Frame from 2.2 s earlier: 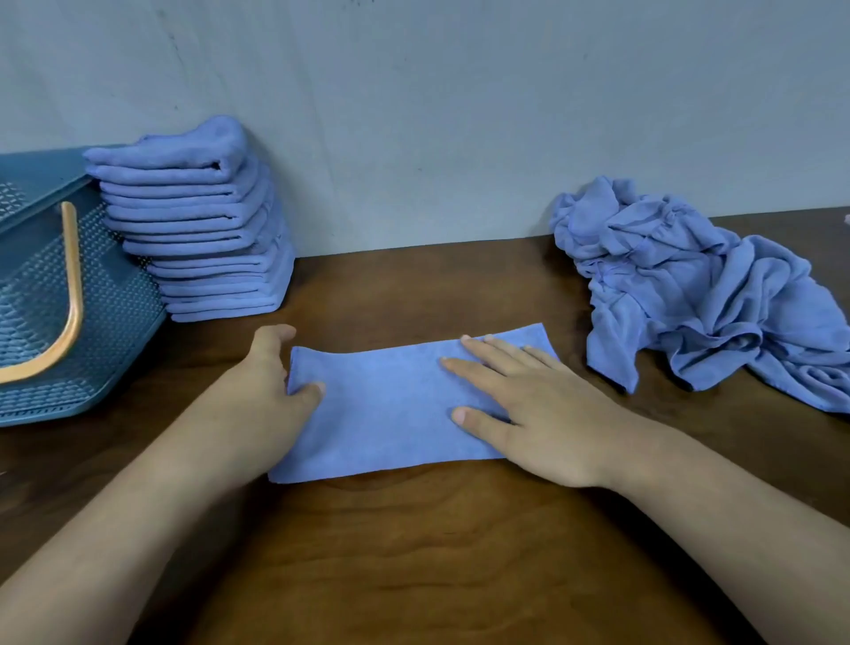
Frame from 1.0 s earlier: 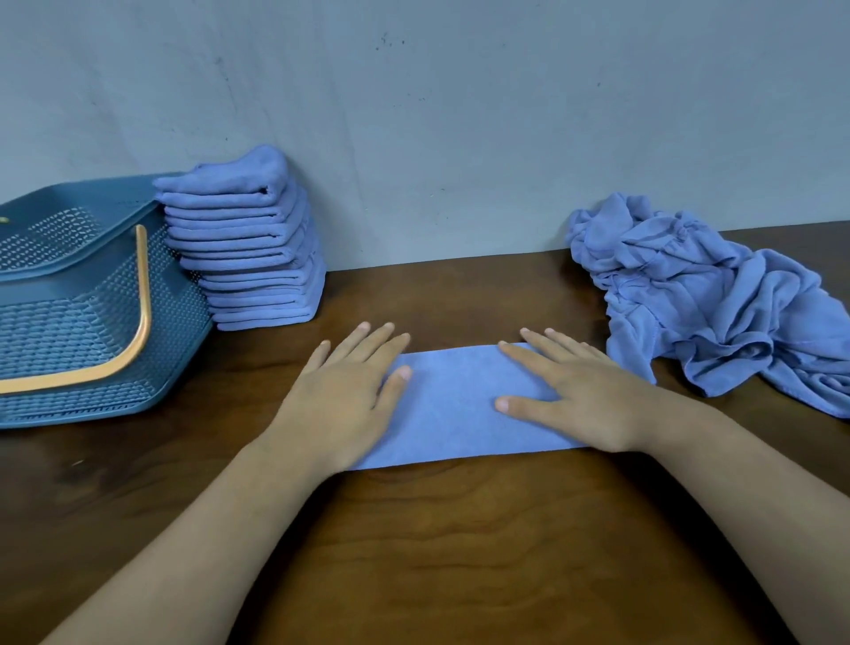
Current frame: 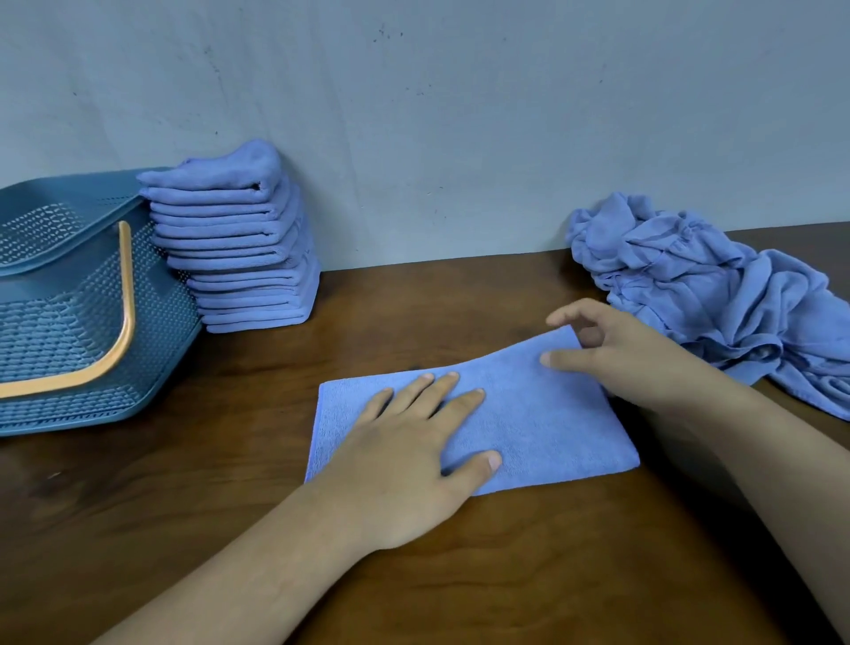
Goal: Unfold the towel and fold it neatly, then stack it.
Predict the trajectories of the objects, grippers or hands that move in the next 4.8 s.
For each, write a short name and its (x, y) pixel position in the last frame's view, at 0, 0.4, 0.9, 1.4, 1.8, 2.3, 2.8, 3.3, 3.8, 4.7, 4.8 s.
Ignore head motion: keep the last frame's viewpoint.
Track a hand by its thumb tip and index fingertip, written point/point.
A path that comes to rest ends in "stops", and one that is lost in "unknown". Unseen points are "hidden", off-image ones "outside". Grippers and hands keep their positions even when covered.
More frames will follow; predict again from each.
blue towel: (475, 419) (468, 415) (506, 408) (482, 408) (410, 420) (409, 426) (415, 418) (413, 423) (416, 422) (392, 384) (390, 384)
left hand: (495, 448)/(485, 379) (483, 433)/(464, 365) (487, 433)/(457, 362) (329, 325)/(347, 338) (331, 329)/(356, 349) (334, 328)/(357, 337) (356, 349)/(355, 337) (397, 374)/(412, 353) (398, 392)/(389, 343) (369, 350)/(361, 334) (362, 351)/(369, 335)
right hand: (543, 358)/(547, 331) (532, 373)/(526, 360) (565, 394)/(548, 338) (571, 349)/(538, 310) (454, 355)/(415, 327) (414, 377)/(400, 327) (446, 373)/(429, 359) (405, 457)/(411, 351) (411, 430)/(415, 351) (425, 331)/(434, 299) (427, 331)/(429, 300)

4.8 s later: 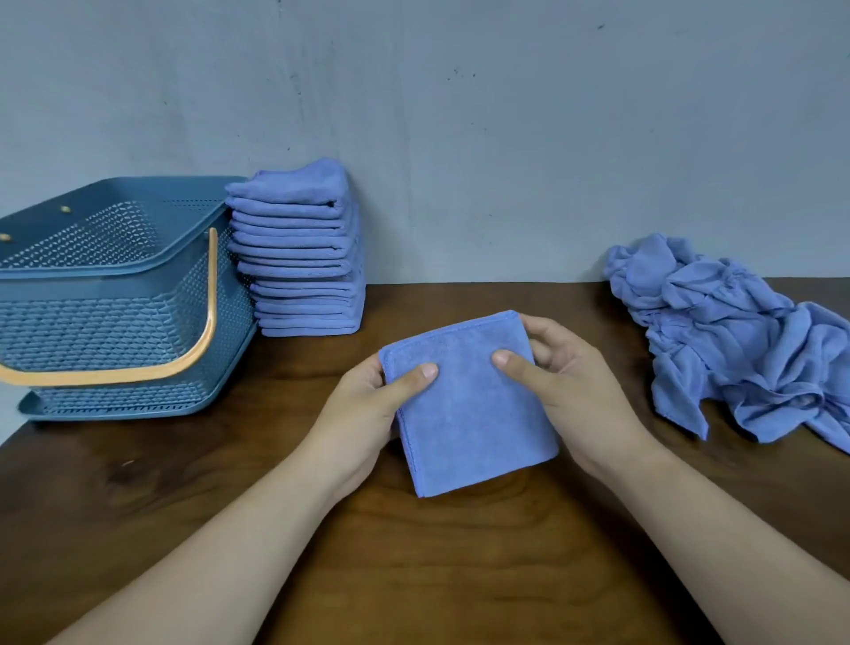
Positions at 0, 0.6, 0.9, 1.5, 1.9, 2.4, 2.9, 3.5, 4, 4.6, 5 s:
blue towel: (469, 403) (312, 320) (258, 213) (282, 164) (287, 170) stops
blue towel: hidden hidden hidden hidden hidden hidden hidden (764, 339) (691, 327) (615, 371) (544, 388)
left hand: (435, 368)/(434, 353) (278, 266)/(298, 265) (240, 258)/(266, 269) (324, 305)/(328, 304) (346, 323)/(344, 313) (365, 336)/(366, 330) (426, 410)/(432, 391) (445, 393)/(445, 391) (447, 394)/(454, 384) (469, 418)/(472, 375) (449, 392)/(461, 372)
right hand: (499, 355)/(498, 326) (354, 266)/(348, 252) (278, 133)/(286, 134) (316, 149)/(315, 158) (334, 170)/(331, 165) (444, 294)/(435, 291) (608, 357)/(613, 329) (687, 337)/(706, 302) (548, 374)/(539, 314) (571, 381)/(556, 366) (578, 390)/(552, 363)

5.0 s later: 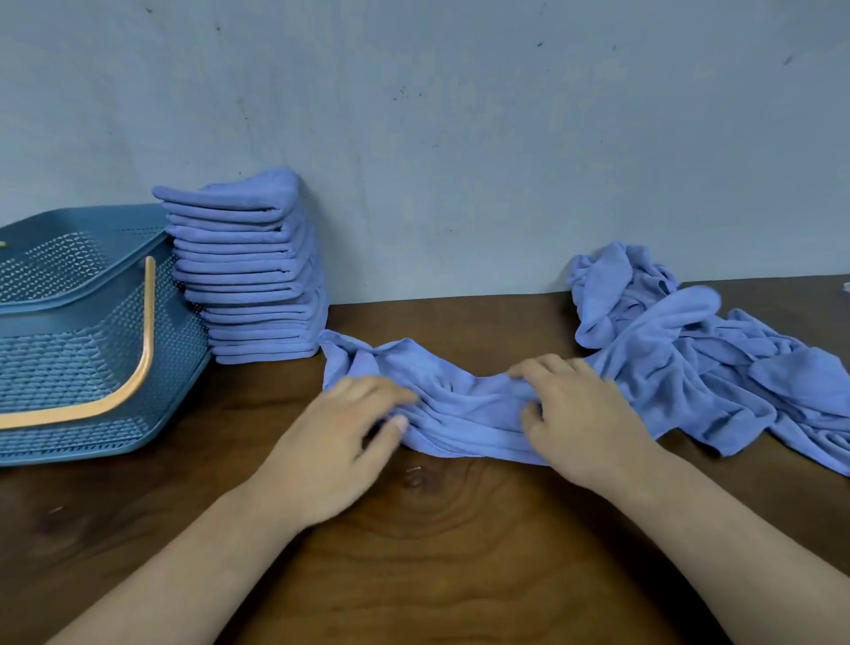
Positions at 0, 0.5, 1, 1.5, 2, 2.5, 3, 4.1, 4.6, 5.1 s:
blue towel: (498, 406) (460, 444) (463, 520) (487, 538) (484, 534) (471, 521) (483, 509) (481, 480) (490, 476) (487, 466)
left hand: (397, 415)/(412, 394) (382, 397)/(388, 388) (407, 443)/(412, 402) (407, 428)/(396, 480) (412, 438)/(406, 433) (337, 386)/(337, 358) (365, 405)/(355, 360) (375, 410)/(361, 371) (397, 418)/(401, 420) (427, 487)/(430, 424)
right hand: (534, 406)/(508, 379) (532, 395)/(505, 389) (486, 429)/(480, 446) (485, 454)/(507, 488) (480, 433)/(455, 396) (512, 398)/(497, 369) (522, 397)/(515, 361) (517, 464)/(527, 465) (577, 404)/(556, 410) (528, 386)/(527, 352)

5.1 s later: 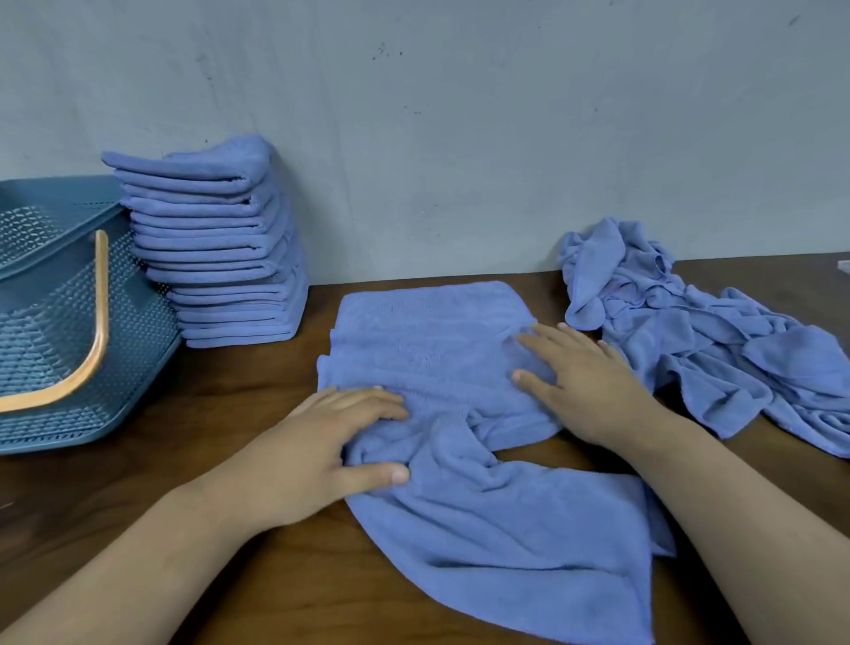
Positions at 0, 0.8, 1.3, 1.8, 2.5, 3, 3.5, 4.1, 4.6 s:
blue towel: (471, 452) (449, 460) (445, 461) (437, 403) (452, 428) (451, 424) (454, 409) (444, 435) (443, 419)
left hand: (406, 476)/(411, 409) (380, 484)/(353, 492) (417, 462)/(397, 482) (401, 457)/(405, 423) (353, 366)/(359, 381) (399, 457)/(362, 454) (305, 439)/(332, 435) (319, 513)/(266, 528) (292, 420)/(293, 440)
right hand: (516, 369)/(515, 334) (564, 418)/(546, 437) (489, 487)/(515, 489) (482, 499)/(453, 441) (532, 349)/(526, 336) (503, 436)/(554, 435) (565, 438)/(604, 446) (452, 459)/(462, 451) (466, 465)/(462, 447)

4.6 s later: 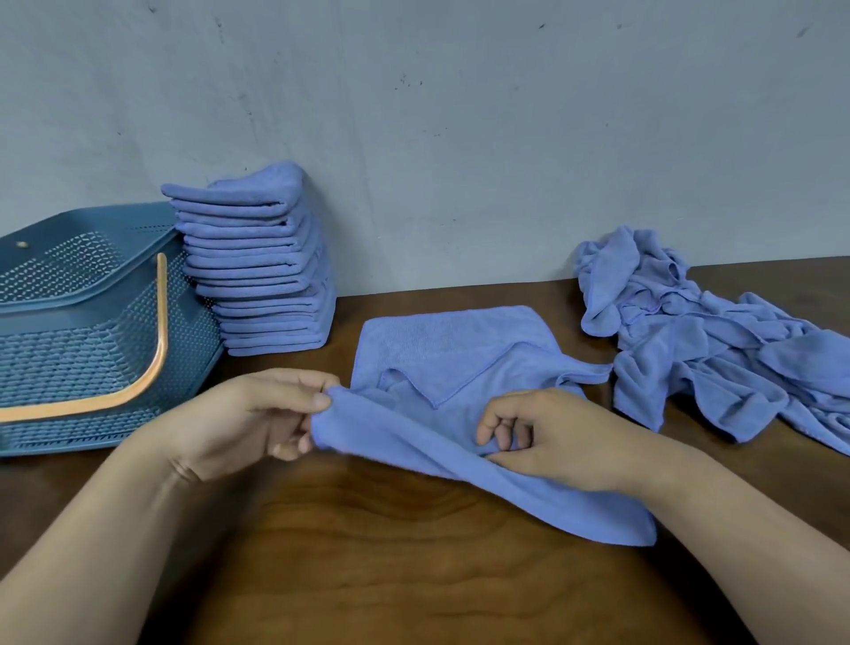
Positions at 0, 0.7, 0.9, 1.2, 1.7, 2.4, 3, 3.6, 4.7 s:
blue towel: (465, 419) (476, 494) (483, 505) (496, 508) (496, 508) (495, 507) (493, 499) stops
left hand: (331, 418)/(331, 437) (426, 451)/(380, 461) (423, 492)/(356, 500) (411, 410)/(414, 401) (377, 391)/(377, 354) (426, 418)/(432, 431) (363, 352)/(371, 375) (372, 384)/(361, 363) (359, 402)/(361, 376)
right hand: (486, 463)/(483, 446) (500, 540)/(496, 529) (515, 553)/(505, 572) (510, 399)/(493, 401) (536, 375)/(521, 358) (541, 372)/(550, 387) (545, 392)/(540, 376) (557, 397)/(561, 392) (551, 380)/(533, 365)

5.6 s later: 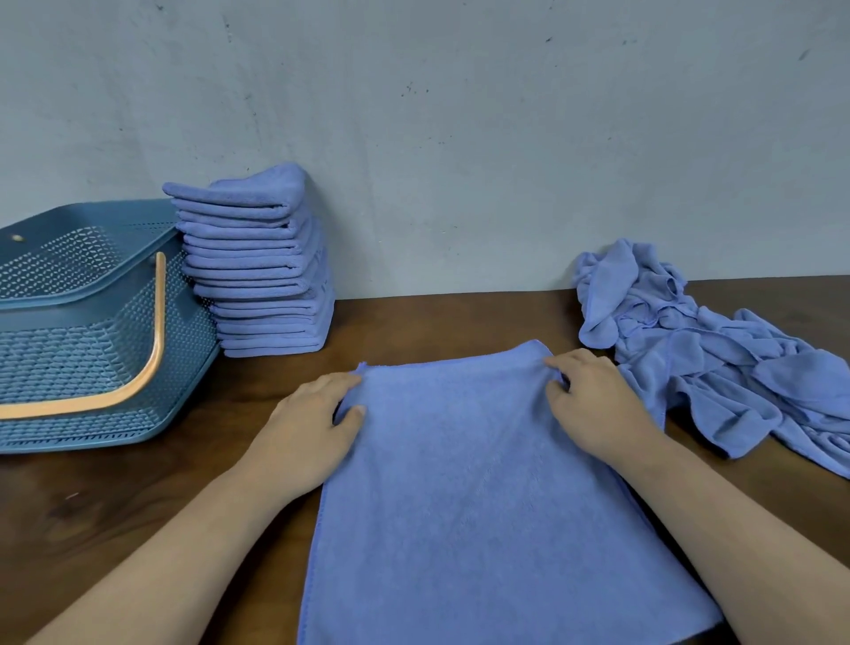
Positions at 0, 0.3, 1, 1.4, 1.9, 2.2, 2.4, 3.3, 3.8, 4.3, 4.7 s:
left hand: (358, 400)/(362, 369) (354, 400)/(343, 369) (432, 464)/(437, 401) (433, 466)/(429, 397) (437, 477)/(429, 405) (412, 448)/(382, 391) (438, 516)/(394, 438) (454, 546)/(407, 450) outside/(436, 516) outside outside
right hand: (563, 388)/(548, 391) (557, 386)/(547, 369) (502, 456)/(495, 386) (462, 400)/(450, 370) (544, 541)/(535, 456) (549, 541)/(545, 451) (548, 538)/(545, 453) (497, 440)/(495, 396) outside/(575, 524) outside outside/(615, 638)

